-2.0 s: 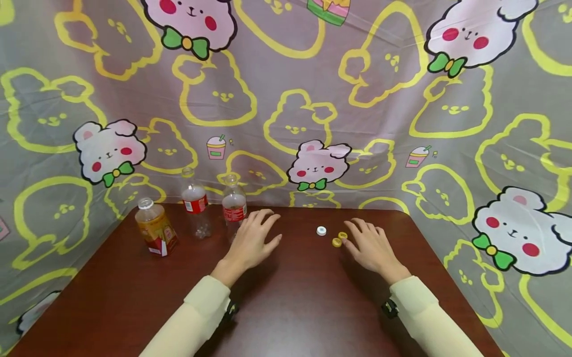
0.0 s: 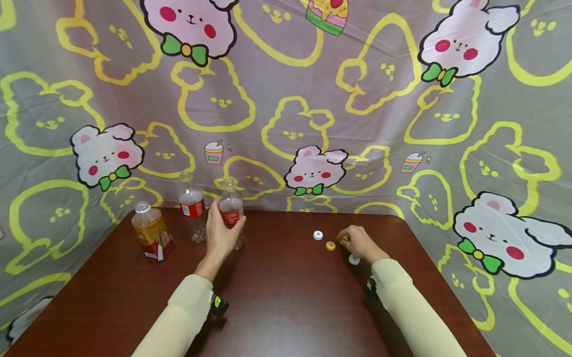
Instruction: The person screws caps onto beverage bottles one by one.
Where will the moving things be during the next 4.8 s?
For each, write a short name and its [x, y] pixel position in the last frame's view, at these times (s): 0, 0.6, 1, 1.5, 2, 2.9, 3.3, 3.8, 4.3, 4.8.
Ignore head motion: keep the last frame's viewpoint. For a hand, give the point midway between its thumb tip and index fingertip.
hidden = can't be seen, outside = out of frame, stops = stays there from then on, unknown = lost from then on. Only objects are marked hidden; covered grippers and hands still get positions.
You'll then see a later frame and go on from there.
clear cola bottle with red label: [231, 214] [239, 217] [241, 223] [246, 232] [249, 245] [253, 260] stops
yellow bottle cap: [344, 239] [345, 226] [343, 223] [328, 226] [310, 234] [295, 249] [296, 249] [296, 250] [296, 254] [299, 255]
left hand: [232, 207] [241, 212] [244, 220] [251, 231] [257, 244] [262, 258] [265, 259] stops
right hand: [339, 241] [341, 226] [339, 225] [325, 229] [308, 238] [295, 252] [295, 253] [293, 253] [294, 255] [304, 254]

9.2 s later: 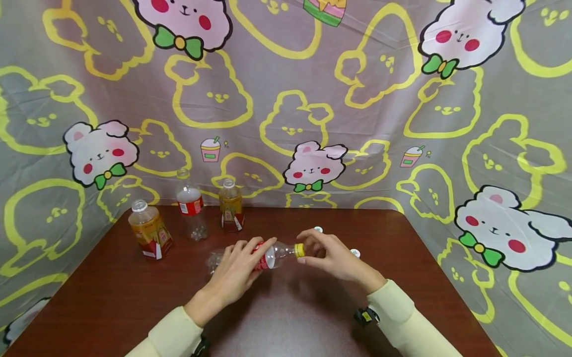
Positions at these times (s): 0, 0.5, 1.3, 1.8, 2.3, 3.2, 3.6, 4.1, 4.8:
yellow bottle cap: [299, 250] [299, 250] [297, 251] [298, 251] [297, 253] [300, 248] [299, 259] stops
right hand: [298, 251] [298, 256] [296, 256] [296, 257] [294, 258] [299, 254] [297, 259] [297, 265] [298, 275]

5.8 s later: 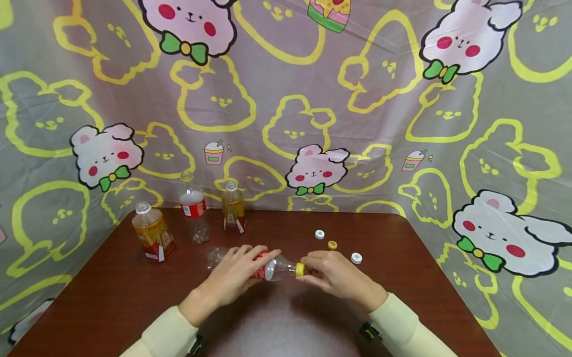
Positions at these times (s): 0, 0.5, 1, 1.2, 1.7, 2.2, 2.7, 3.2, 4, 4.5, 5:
clear cola bottle with red label: [256, 265] [256, 264] [257, 264] [258, 264] [261, 261] [264, 247] [264, 226] [266, 208] [267, 197] stops
yellow bottle cap: [300, 270] [302, 272] [303, 267] [303, 265] [303, 253] [293, 229] [278, 199] [265, 180] [265, 168] stops
left hand: [271, 268] [271, 269] [273, 268] [274, 267] [275, 260] [273, 245] [269, 222] [269, 200] [267, 188] stops
right hand: [299, 276] [299, 282] [300, 277] [302, 275] [310, 263] [326, 254] [340, 251] [348, 253] [350, 259] stops

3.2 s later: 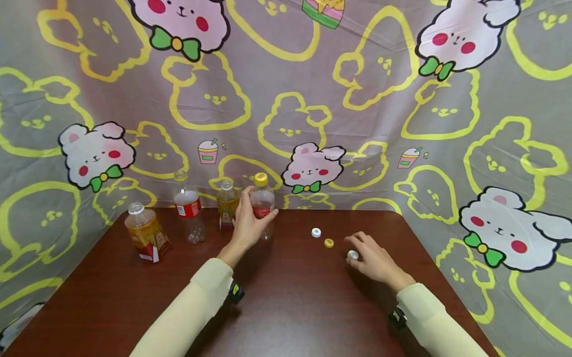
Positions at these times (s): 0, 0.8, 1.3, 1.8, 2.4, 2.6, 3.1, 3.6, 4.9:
clear cola bottle with red label: [262, 206] [263, 196] stops
yellow bottle cap: [261, 178] [261, 166] stops
white bottle cap: [353, 255] [354, 255] [353, 256] [352, 255] [353, 252] [353, 247] [348, 248] [344, 252] [337, 249]
left hand: [266, 199] [263, 186] [264, 184] [260, 183] [253, 187] [243, 189] [229, 199] [228, 201] [237, 213]
right hand: [345, 251] [347, 256] [349, 258] [349, 259] [351, 256] [350, 250] [343, 251] [341, 256] [333, 253]

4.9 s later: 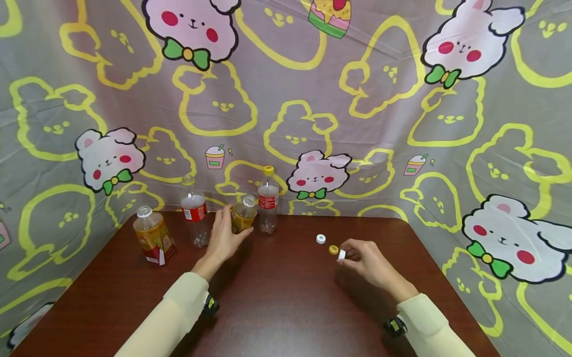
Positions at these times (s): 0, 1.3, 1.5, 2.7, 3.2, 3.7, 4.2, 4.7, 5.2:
tea bottle with yellow label: [241, 217] [256, 245] [258, 248] [263, 258] stops
white bottle cap: [341, 255] [316, 249] [312, 248] [295, 246] stops
left hand: [242, 217] [260, 244] [261, 248] [269, 258] stops
right hand: [338, 259] [314, 252] [309, 251] [293, 250] [294, 253] [298, 256] stops

